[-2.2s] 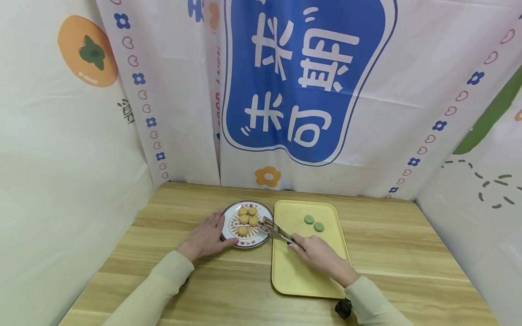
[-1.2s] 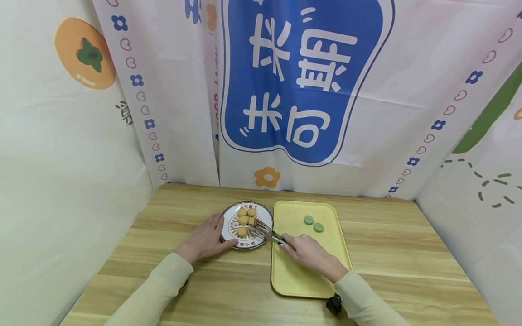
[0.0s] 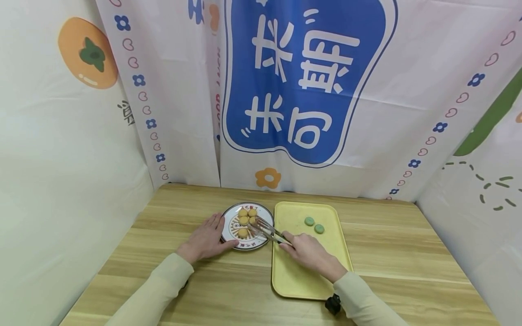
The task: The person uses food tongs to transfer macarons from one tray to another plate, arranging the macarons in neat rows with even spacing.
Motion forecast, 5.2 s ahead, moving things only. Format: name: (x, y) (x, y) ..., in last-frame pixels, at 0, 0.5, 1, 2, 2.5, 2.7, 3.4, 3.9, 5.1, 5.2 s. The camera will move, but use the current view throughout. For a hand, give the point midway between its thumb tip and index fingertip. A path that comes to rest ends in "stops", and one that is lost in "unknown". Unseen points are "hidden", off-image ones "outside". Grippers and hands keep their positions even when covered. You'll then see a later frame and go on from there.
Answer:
metal food tongs: (271, 233) (276, 230) (285, 230) (305, 229) (316, 229) (322, 231) (332, 234) (333, 235) (323, 233) (321, 233)
green macaron: (320, 229) (320, 229) (320, 229) (320, 229) (320, 229) (320, 229) (320, 229) (320, 229) (311, 224) (308, 224)
right hand: (275, 244) (279, 241) (286, 239) (306, 237) (319, 240) (324, 242) (335, 243) (336, 243) (327, 248) (325, 249)

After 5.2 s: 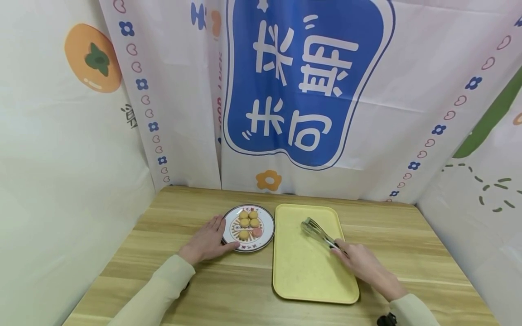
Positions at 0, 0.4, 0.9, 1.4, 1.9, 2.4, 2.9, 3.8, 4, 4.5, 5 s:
metal food tongs: (321, 235) (311, 233) (298, 231) (285, 233) (275, 236) (265, 239) (261, 240) (258, 243) (258, 243) (259, 241) (264, 240)
green macaron: (308, 225) (298, 225) (284, 224) (271, 227) (261, 229) (251, 233) (247, 235) (245, 236) (245, 236) (246, 237) (249, 238)
right hand: (326, 250) (316, 249) (304, 250) (292, 249) (283, 251) (273, 254) (268, 256) (265, 257) (265, 256) (266, 256) (269, 253)

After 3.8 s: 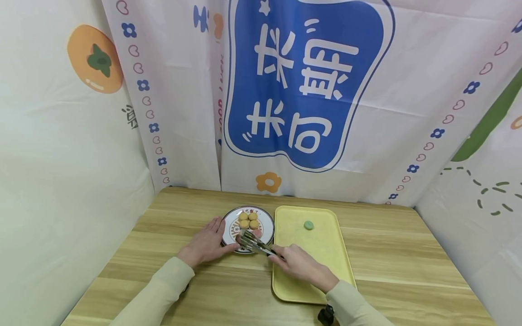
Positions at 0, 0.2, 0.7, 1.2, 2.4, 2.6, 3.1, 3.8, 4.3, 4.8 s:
metal food tongs: (258, 244) (258, 245) (258, 243) (264, 242) (288, 235) (294, 235) (303, 235) (315, 236) (320, 236) (322, 234)
right hand: (264, 259) (264, 258) (266, 257) (269, 255) (293, 248) (297, 248) (307, 249) (318, 249) (323, 249) (325, 248)

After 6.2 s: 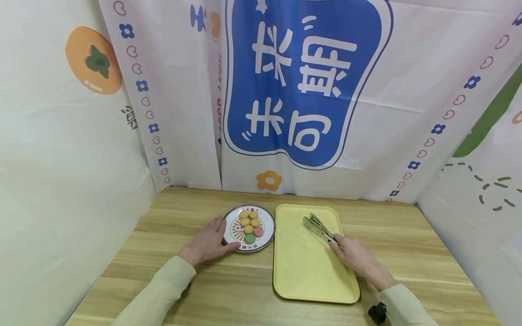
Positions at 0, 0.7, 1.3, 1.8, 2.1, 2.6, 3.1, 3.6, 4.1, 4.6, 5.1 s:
metal food tongs: (321, 229) (313, 230) (304, 230) (294, 233) (286, 236) (280, 238) (276, 237) (275, 239) (273, 238) (275, 233) (286, 233)
green macaron: (310, 221) (301, 221) (291, 222) (281, 225) (271, 229) (266, 231) (262, 232) (260, 234) stops
right hand: (324, 245) (317, 244) (310, 249) (301, 250) (294, 253) (288, 255) (285, 254) (283, 254) (280, 253) (280, 248) (288, 245)

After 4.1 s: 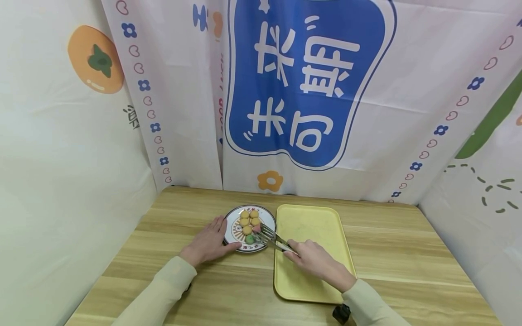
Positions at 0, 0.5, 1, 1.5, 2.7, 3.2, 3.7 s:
metal food tongs: (274, 238) (276, 233) (287, 233) (304, 228) (352, 231) (366, 236) (369, 241)
right hand: (281, 253) (281, 248) (290, 245) (307, 241) (354, 241) (365, 246) (369, 251)

